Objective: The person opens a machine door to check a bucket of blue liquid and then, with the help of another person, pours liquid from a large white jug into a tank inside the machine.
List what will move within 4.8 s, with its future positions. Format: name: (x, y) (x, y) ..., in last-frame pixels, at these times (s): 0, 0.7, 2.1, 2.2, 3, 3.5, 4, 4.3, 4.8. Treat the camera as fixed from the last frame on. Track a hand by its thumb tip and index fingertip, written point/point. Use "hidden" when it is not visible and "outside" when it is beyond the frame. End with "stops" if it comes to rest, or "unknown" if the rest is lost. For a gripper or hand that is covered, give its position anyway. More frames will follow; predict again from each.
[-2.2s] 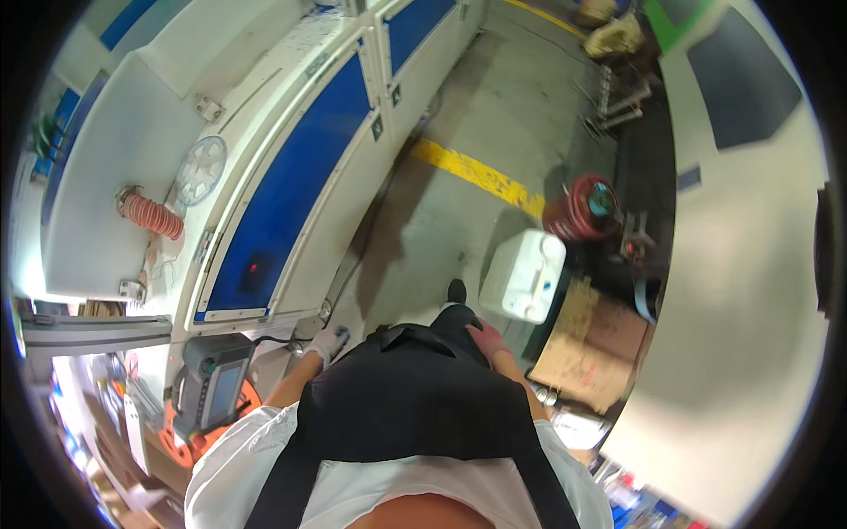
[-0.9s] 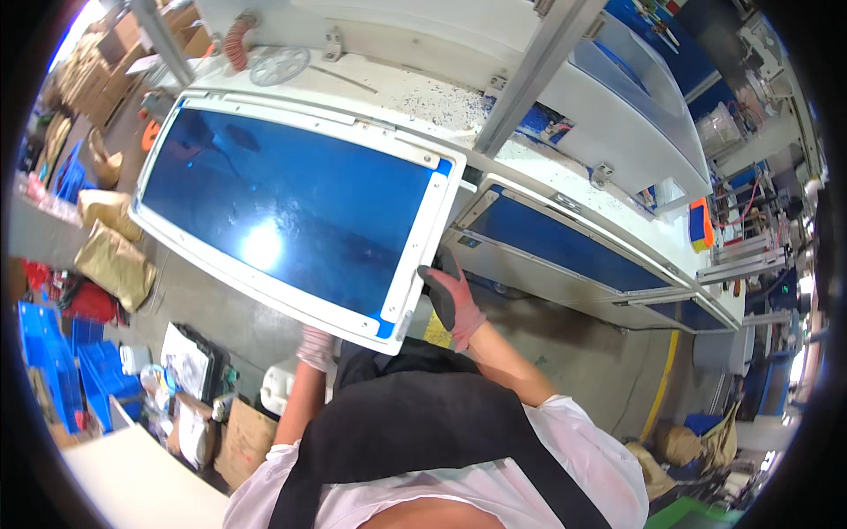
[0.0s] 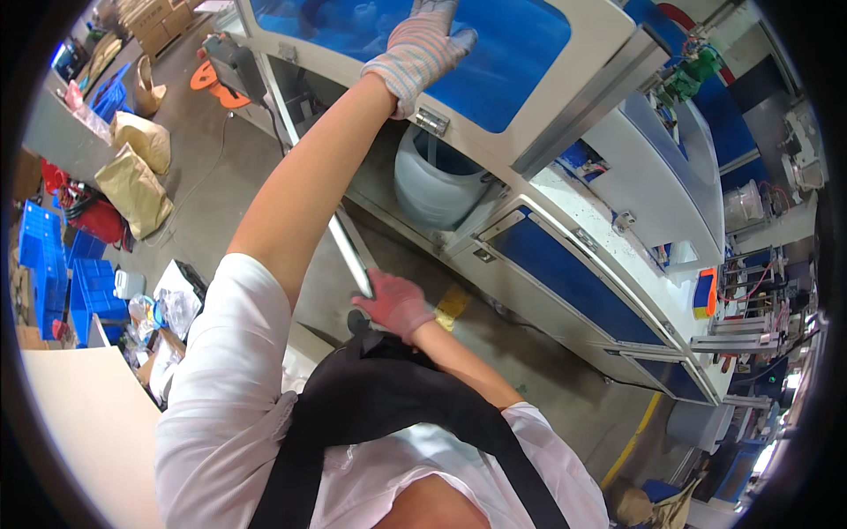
hinged panel with blue window: (430, 40) (464, 53) stops
grey cabinet door: (331, 218) (258, 213) (241, 224) (242, 225) (237, 258) stops
white plastic bucket: (439, 179) (439, 179) (419, 201) stops
thin blue hose: hidden hidden (393, 154) (393, 154) (393, 154) (393, 154) (399, 174) (422, 176) (426, 178)
left hand: (468, 35)/outside (241, 294)/(216, 255) (195, 285)/(172, 263) (196, 285)/(172, 262) (391, 209)/(368, 192) (394, 215)/(375, 198) stops
right hand: (354, 300)/(372, 280) (352, 280)/(340, 270) (404, 240)/(403, 238) (404, 240)/(403, 240) (404, 243)/(410, 231) (391, 195)/(386, 189) (412, 178)/(414, 177) (442, 171)/(444, 169) (447, 157)/(449, 155)

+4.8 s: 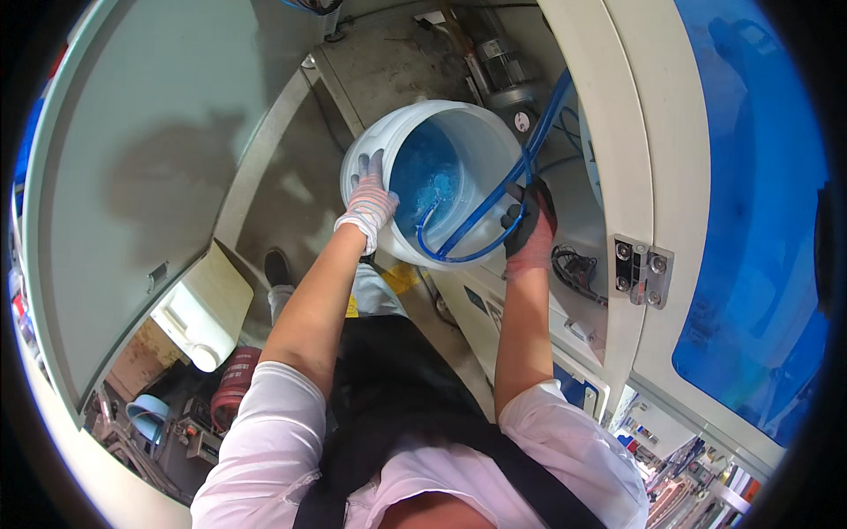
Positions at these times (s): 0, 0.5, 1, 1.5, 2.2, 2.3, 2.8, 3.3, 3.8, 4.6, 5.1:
grey cabinet door: (146, 172) (146, 172) (146, 172) (146, 172) (146, 172) (146, 172) (146, 172) (146, 172) (146, 172) (146, 172) (174, 111)
white plastic bucket: (434, 185) (432, 184) (434, 185) (433, 186) (430, 192) (430, 189) (435, 185) (446, 169) (468, 141) stops
thin blue hose: (503, 235) (497, 238) (499, 237) (491, 234) (467, 229) (476, 110) (476, 110) (476, 110) (476, 110) hidden hidden
left hand: (391, 197)/(376, 150) (392, 197)/(378, 150) (389, 197)/(375, 148) (382, 201)/(369, 152) (366, 208)/(352, 159) (376, 204)/(361, 155) (405, 203)/(370, 161) (450, 223)/(392, 185) (483, 168)/(431, 132) (166, 292)/(136, 266) (78, 371)/(69, 360)
right hand: (531, 187)/(529, 177) (524, 187)/(523, 176) (522, 190)/(516, 180) (510, 188)/(512, 176) (481, 204)/(496, 187) (471, 230)/(494, 208) (448, 257)/(448, 256) (481, 242)/(470, 233) (506, 198)/(495, 189) (469, 203)/(488, 210) (387, 351)/(400, 316)

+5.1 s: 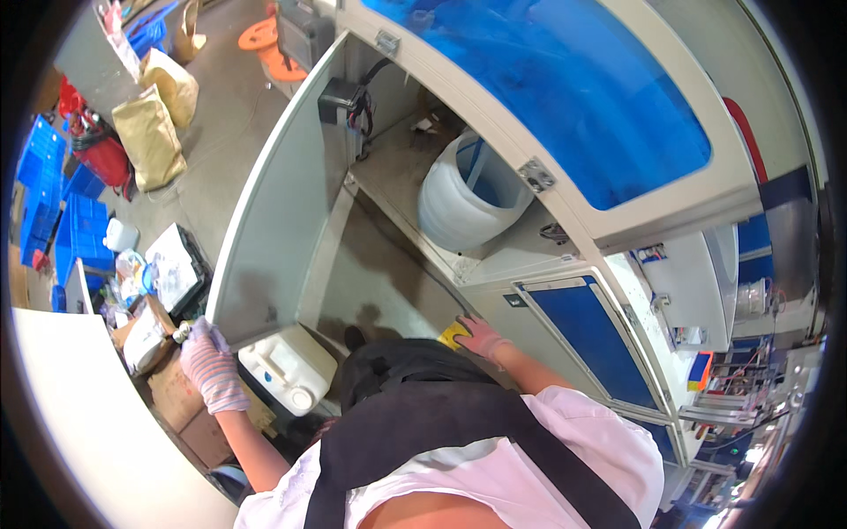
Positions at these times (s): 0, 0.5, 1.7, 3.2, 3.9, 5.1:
hinged panel with blue window: (569, 93) (569, 93) (530, 53) (407, 135) stops
grey cabinet door: (275, 205) (371, 192) (432, 181) hidden hidden hidden
left hand: (212, 329)/(204, 322) (461, 314)/(423, 286) (525, 220)/(532, 224) (429, 232)/(450, 234) (357, 251)/(350, 258) (378, 218)/(374, 224)
right hand: (454, 342)/(459, 320) (499, 382)/(505, 366) (711, 155)/(732, 137) (544, 356)/(568, 338) (545, 330)/(552, 326) (555, 319)/(561, 317)

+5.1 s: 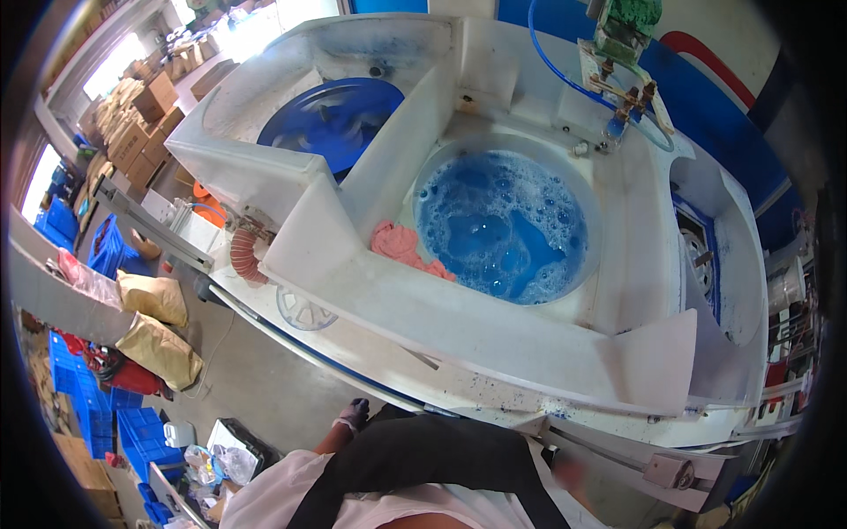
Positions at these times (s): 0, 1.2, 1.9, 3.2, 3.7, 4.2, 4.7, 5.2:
left hand: (366, 399)/(367, 400) (363, 401)/(363, 401) (369, 425)/(372, 427) outside (464, 505)/(463, 506) (468, 510)/(465, 511) (468, 515)/(464, 515) (469, 518)/(464, 518)
right hand: (550, 453)/(555, 451) (550, 445)/(556, 440) (552, 444)/(569, 437) (374, 508)/(362, 494) (397, 527)/(372, 525) (392, 519)/(394, 521) (396, 521)/(395, 524) (393, 523)/outside

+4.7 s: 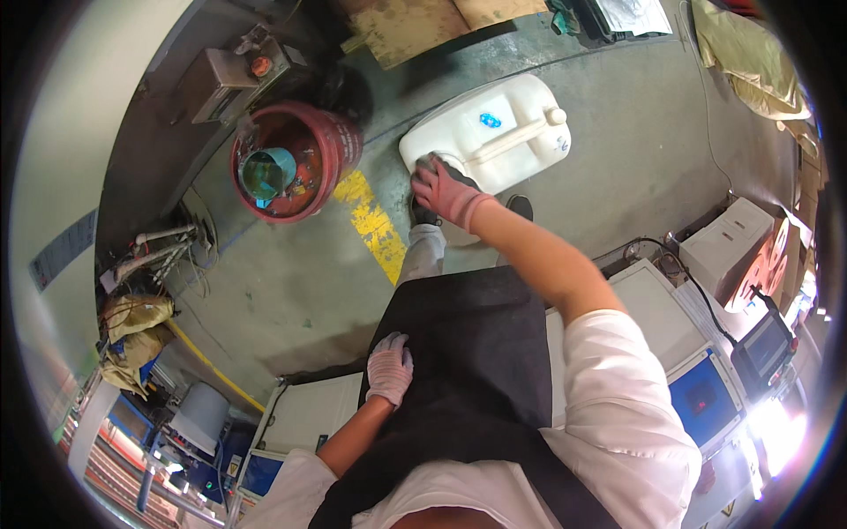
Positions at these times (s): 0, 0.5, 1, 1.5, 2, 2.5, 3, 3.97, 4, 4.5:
large white jug: (487, 135) (487, 135) (487, 135) (488, 137) (485, 140) (484, 138) (489, 136) (494, 137) (494, 137) (498, 210)
left hand: (407, 350)/(404, 336) (398, 345)/(396, 331) (394, 342)/(393, 329) (394, 326)/(390, 310) (464, 169)/(434, 146) (443, 156)/(410, 145) (417, 198)/(438, 185) (444, 177)/(429, 154) (444, 180)/(430, 158) (458, 298)/(460, 278)
right hand: (436, 208)/(427, 194) (437, 202)/(412, 183) (431, 202)/(417, 193) (443, 193)/(455, 157) (496, 158)/(488, 145) (471, 144)/(468, 137) (445, 141)/(440, 131) (461, 153)/(458, 140) (465, 159)/(460, 145) (546, 279)/(545, 273)

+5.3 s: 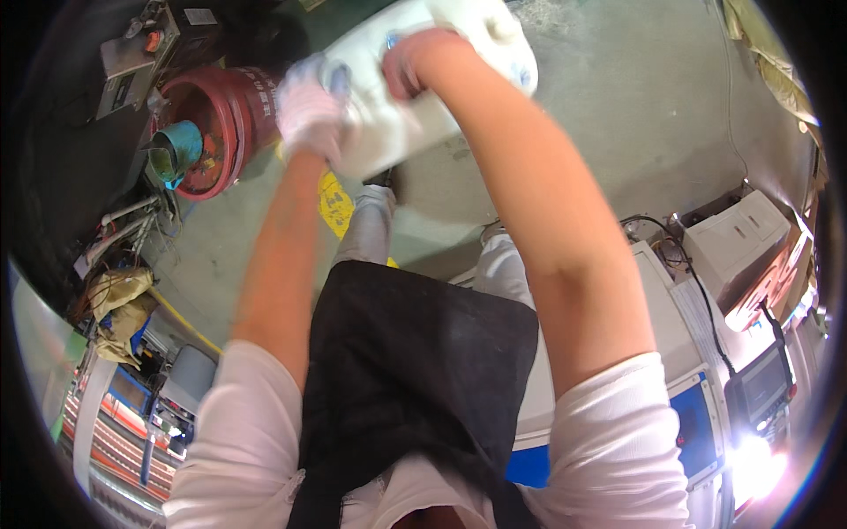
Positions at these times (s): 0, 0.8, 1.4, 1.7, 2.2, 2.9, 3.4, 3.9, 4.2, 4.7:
large white jug: (417, 82) (439, 167) (433, 124) (375, 54) (400, 107) (404, 82) (405, 83) (406, 85) (408, 84) (404, 79)
white jug cap: (318, 95) (362, 175) (393, 228) (294, 98) (327, 141) (323, 101) (318, 89) (316, 88) (321, 81) (301, 89)
left hand: (345, 73)/(324, 59) (357, 273)/(348, 243) (365, 199)/(356, 170) (283, 65)/(283, 49) (316, 102)/(322, 77) (346, 111)/(358, 82) (396, 132)/(342, 110) (353, 150)/(323, 117) (333, 103)/(339, 58) (323, 89)/(315, 59)
right hand: (411, 102)/(409, 99) (479, 249)/(480, 245) (458, 219)/(457, 203) (353, 89)/(355, 51) (379, 165)/(407, 139) (374, 117)/(419, 97) stops

